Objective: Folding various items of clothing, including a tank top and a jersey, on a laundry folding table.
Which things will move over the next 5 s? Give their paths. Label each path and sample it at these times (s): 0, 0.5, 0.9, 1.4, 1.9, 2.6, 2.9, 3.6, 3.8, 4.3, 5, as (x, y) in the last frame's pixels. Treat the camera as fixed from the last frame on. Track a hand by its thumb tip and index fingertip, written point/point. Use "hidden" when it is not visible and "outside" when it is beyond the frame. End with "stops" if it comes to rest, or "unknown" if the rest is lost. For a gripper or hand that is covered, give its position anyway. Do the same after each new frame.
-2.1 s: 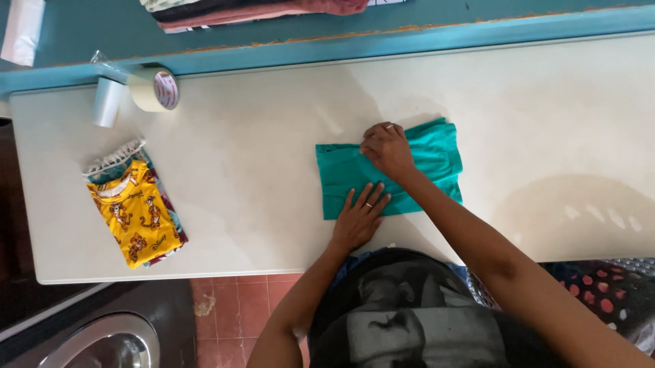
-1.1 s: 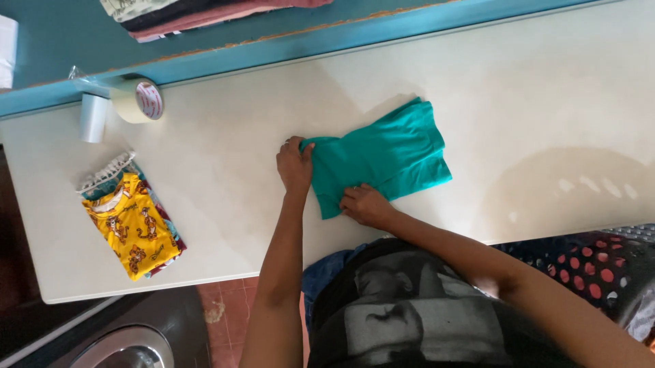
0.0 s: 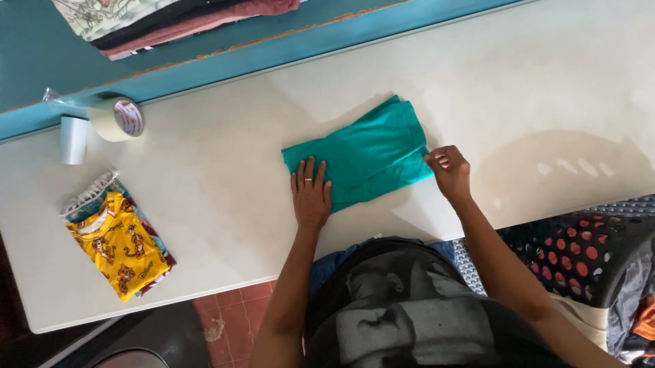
left hand: (328, 181)/(323, 163) (342, 188)/(322, 161) (342, 188)/(323, 161) (342, 188)/(321, 160) (300, 155)/(289, 149) (313, 206)/(304, 211) (310, 203)/(305, 207) (308, 215)/(303, 219) (312, 209)/(304, 209) (352, 178)/(335, 151) (329, 169)/(313, 163)
right hand: (427, 157)/(432, 157) (436, 157)/(440, 157) (424, 119)/(425, 138) (433, 104)/(426, 111) (413, 102)/(417, 90) (431, 153)/(439, 152) (439, 188)/(447, 190) (328, 172)/(318, 152) (328, 171)/(318, 150) (420, 160)/(432, 151) (391, 153)/(407, 143)

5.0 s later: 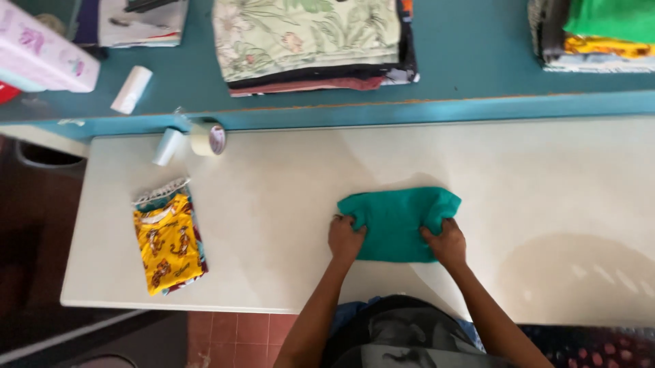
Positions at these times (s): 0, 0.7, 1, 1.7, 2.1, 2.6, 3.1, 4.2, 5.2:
teal tank top: (399, 225) outside (292, 15) (313, 2) (316, 3) (338, 121) stops
orange, black and white jersey: hidden hidden hidden hidden hidden hidden outside (526, 355) (483, 323)
left hand: (364, 229)/(351, 221) outside (227, 33)/(218, 31) (271, 2)/outside outside (344, 136)/(322, 108) (376, 279)/(381, 258) (364, 274)/(382, 286) (201, 248)/(220, 226)
right hand: (423, 228)/(439, 223) outside (343, 15)/(355, 5) (271, 44)/(268, 7) outside (483, 203)/(490, 189) outside (443, 359)/(452, 326) outside

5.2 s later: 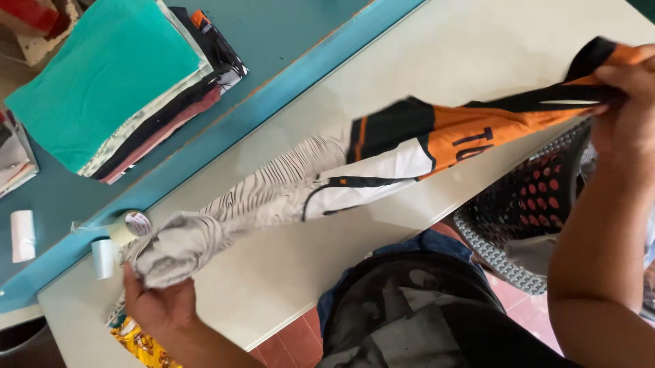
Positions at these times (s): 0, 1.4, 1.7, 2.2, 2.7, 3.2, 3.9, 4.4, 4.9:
orange, black and white jersey: (358, 169) (363, 204) (368, 196) (321, 141) (304, 159) (302, 185) (318, 123) (336, 121) (349, 170)
left hand: (123, 264)/(131, 239) (357, 266)/(356, 264) (372, 164)/(344, 113) outside/(317, 9) (35, 71)/(132, 13) (62, 266)/(62, 224) (149, 139)/(120, 136) (272, 199)/(249, 189) (267, 247)/(246, 246)
right hand: (613, 71)/(631, 59) (456, 135)/(460, 129) (403, 121)/(394, 110) (321, 180)/(332, 145) (357, 157)/(373, 144) (509, 110)/(485, 96) outside (391, 151)/(391, 130) (426, 176)/(431, 177)

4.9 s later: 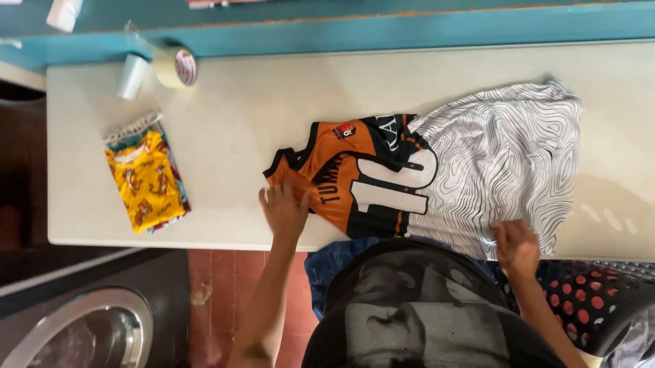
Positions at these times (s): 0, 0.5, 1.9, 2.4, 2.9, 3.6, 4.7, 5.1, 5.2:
orange, black and white jersey: (435, 174) (421, 170) (412, 152) (420, 144) (427, 129) (438, 262) (401, 178) (405, 176) (407, 175)
left hand: (311, 193)/(291, 179) (267, 112)/(258, 102) (327, 186)/(324, 189) (298, 166)/(282, 176) (257, 135)/(263, 133) (69, 208)/(96, 172) (366, 118)/(354, 117) (360, 104)/(352, 112) (359, 94)/(352, 97)
right hand: (498, 225)/(499, 228) (521, 204)/(527, 199) (556, 200)/(557, 200) outside outside (88, 193)/(113, 219) (538, 156)/(545, 156) (536, 161)/(548, 160) (535, 163)/(545, 160)

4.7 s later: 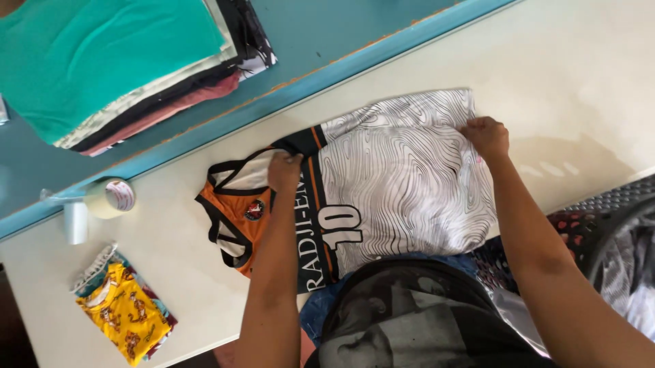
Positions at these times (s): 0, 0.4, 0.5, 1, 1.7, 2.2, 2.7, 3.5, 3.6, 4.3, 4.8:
orange, black and white jersey: (353, 194) (356, 191) (357, 190) (377, 156) (375, 158) (374, 163) (366, 169) (370, 169) (370, 170) (356, 177) (348, 247)
left hand: (299, 155)/(289, 158) (289, 144)/(286, 153) (284, 137)/(279, 141) (282, 104)/(276, 94) (320, 238)/(316, 241) (333, 247)/(330, 241) (331, 240)/(326, 229) (317, 208)/(319, 198) (317, 210)/(316, 206) (336, 234)/(324, 237) (322, 240)/(322, 239)
right hand: (463, 126)/(471, 123) (464, 131)/(474, 126) (464, 134)/(471, 128) (542, 63)/(540, 52) (380, 233)/(377, 225) (385, 234)/(383, 227) (347, 243)/(337, 226) (357, 207)/(355, 217) (360, 206)/(355, 212) (342, 229)/(341, 222) (368, 361)/(362, 364)

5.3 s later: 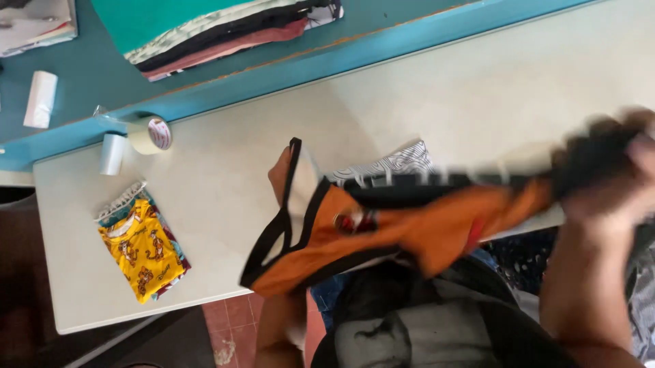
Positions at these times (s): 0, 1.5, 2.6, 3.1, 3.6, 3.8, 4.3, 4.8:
orange, black and white jersey: (384, 210) (437, 58) (460, 100) (444, 86) (488, 64) (394, 130) (345, 140) (352, 156)
left hand: (315, 159)/(319, 167) (225, 82)/(232, 62) (252, 126)/(242, 100) (247, 36)/(257, 18) (262, 34)/(276, 28) (239, 110)/(251, 103) (330, 183)/(310, 168) (314, 201)/(302, 181)
right hand: (611, 141)/(598, 143) outside unknown

